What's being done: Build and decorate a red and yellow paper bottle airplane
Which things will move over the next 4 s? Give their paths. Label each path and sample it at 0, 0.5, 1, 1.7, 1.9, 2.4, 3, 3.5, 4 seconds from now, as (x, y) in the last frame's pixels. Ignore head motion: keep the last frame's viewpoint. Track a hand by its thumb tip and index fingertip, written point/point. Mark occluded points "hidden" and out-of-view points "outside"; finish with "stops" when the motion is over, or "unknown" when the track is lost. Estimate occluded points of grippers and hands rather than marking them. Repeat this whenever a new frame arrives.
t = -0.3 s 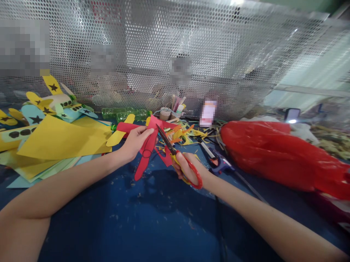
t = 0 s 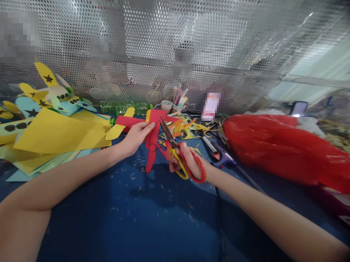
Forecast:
red paper propeller cutout: (153, 140) (142, 131) (125, 95) (149, 123) (145, 132) (138, 128) (139, 108) (137, 117) (135, 121)
scissors with red and yellow handles: (177, 148) (174, 142) (159, 117) (164, 142) (163, 143) (160, 150) (160, 151) (163, 145) (167, 142)
left hand: (157, 123)/(157, 129) (157, 114)/(153, 124) (145, 87)/(139, 95) (157, 132)/(147, 144) (156, 142)/(149, 157) (143, 130)/(143, 137) (140, 101)/(135, 124) (153, 117)/(150, 120) (152, 119)/(152, 121)
right hand: (179, 141)/(177, 163) (180, 137)/(173, 159) (159, 98)/(150, 133) (166, 131)/(157, 155) (165, 136)/(152, 159) (161, 146)/(158, 169) (163, 148)/(157, 170) (167, 138)/(160, 163) (170, 135)/(160, 157)

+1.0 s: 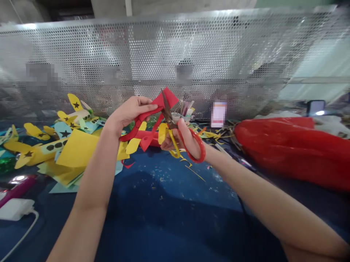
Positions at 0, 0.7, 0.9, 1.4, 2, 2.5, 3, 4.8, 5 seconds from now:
red paper propeller cutout: (147, 115) (167, 136) (163, 143) (158, 141) (157, 124) (156, 131) (154, 135) (151, 124) (151, 124)
scissors with red and yellow handles: (176, 130) (181, 151) (181, 153) (178, 159) (179, 160) (181, 154) (183, 151) stops
left hand: (162, 108)/(157, 114) (175, 143)/(166, 154) (175, 152)/(169, 166) (163, 142)/(161, 149) (158, 119)/(154, 137) (170, 131)/(167, 133) (168, 132)/(169, 134) (163, 127)/(161, 131) (163, 126)/(161, 132)
right hand: (175, 116)/(168, 145) (183, 142)/(175, 165) (182, 146)/(171, 168) (179, 156)/(178, 177) (182, 157)/(178, 178) (184, 148)/(180, 171) (187, 145)/(179, 166) (181, 147)/(185, 163) (181, 147)/(185, 164)

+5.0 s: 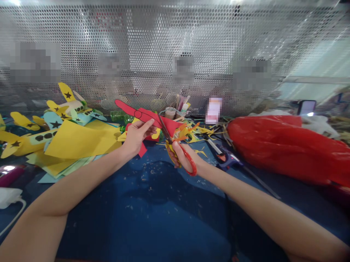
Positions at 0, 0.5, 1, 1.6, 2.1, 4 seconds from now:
left hand: (155, 119)/(152, 125) (155, 118)/(152, 125) (154, 119)/(151, 125) (153, 119)/(151, 125) (153, 118)/(150, 123) (160, 122)/(156, 132)

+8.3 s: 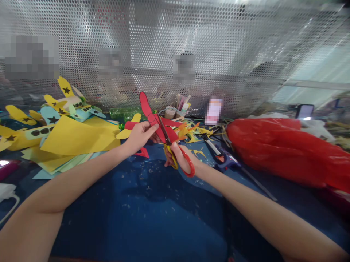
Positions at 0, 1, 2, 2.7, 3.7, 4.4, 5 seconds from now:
red paper propeller cutout: (153, 120) (153, 120) (152, 119) (156, 121) (155, 121) (154, 121) (158, 125)
left hand: (163, 123)/(159, 133) (161, 124)/(159, 132) (158, 120)/(157, 130) (161, 123)/(160, 132) (161, 123)/(159, 132) (160, 120)/(156, 126) (163, 124)/(161, 129)
right hand: (170, 140)/(173, 158) (171, 141)/(174, 158) (171, 141)/(175, 158) (170, 142)/(166, 161) (171, 141)/(174, 157) (169, 144)/(170, 161) (171, 140)/(166, 158)

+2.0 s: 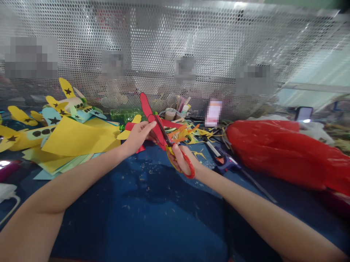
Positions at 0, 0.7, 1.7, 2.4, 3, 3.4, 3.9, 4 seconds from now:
red paper propeller cutout: (153, 121) (156, 122) (156, 123) (155, 123) (158, 127) stops
right hand: (171, 143)/(175, 159) (170, 143)/(166, 162) (171, 142)/(174, 159) (169, 145)/(170, 163) (171, 142)/(166, 159) (172, 140)/(172, 157) stops

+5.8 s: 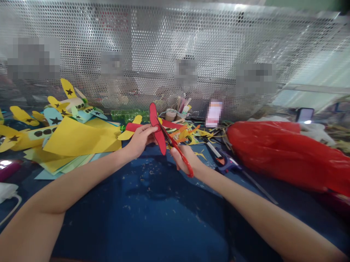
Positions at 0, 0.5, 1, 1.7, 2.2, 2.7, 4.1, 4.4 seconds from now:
red paper propeller cutout: (157, 129) (159, 130) (158, 133) (156, 135) (155, 136) (156, 136) (160, 148) (160, 155)
scissors with red and yellow handles: (174, 147) (174, 145) (174, 144) (173, 146) (174, 146) (174, 147) (174, 139) (174, 139)
red and yellow bottle airplane: (135, 127) (135, 127) (135, 127) (135, 127) (135, 127) (135, 127) (135, 127) (145, 130)
left hand: (159, 127)/(157, 131) (162, 128)/(161, 133) (159, 130)/(159, 134) (154, 129)/(157, 133) (155, 128)/(156, 134) (155, 129)/(156, 134) (152, 129)/(155, 137) (146, 122)/(150, 121)
right hand: (166, 146)/(176, 159) (166, 149)/(176, 156) (165, 152)/(175, 152) (164, 154)/(177, 152) (164, 154)/(177, 152) (165, 152)/(177, 152) (166, 151)/(163, 151) (166, 151)/(163, 152)

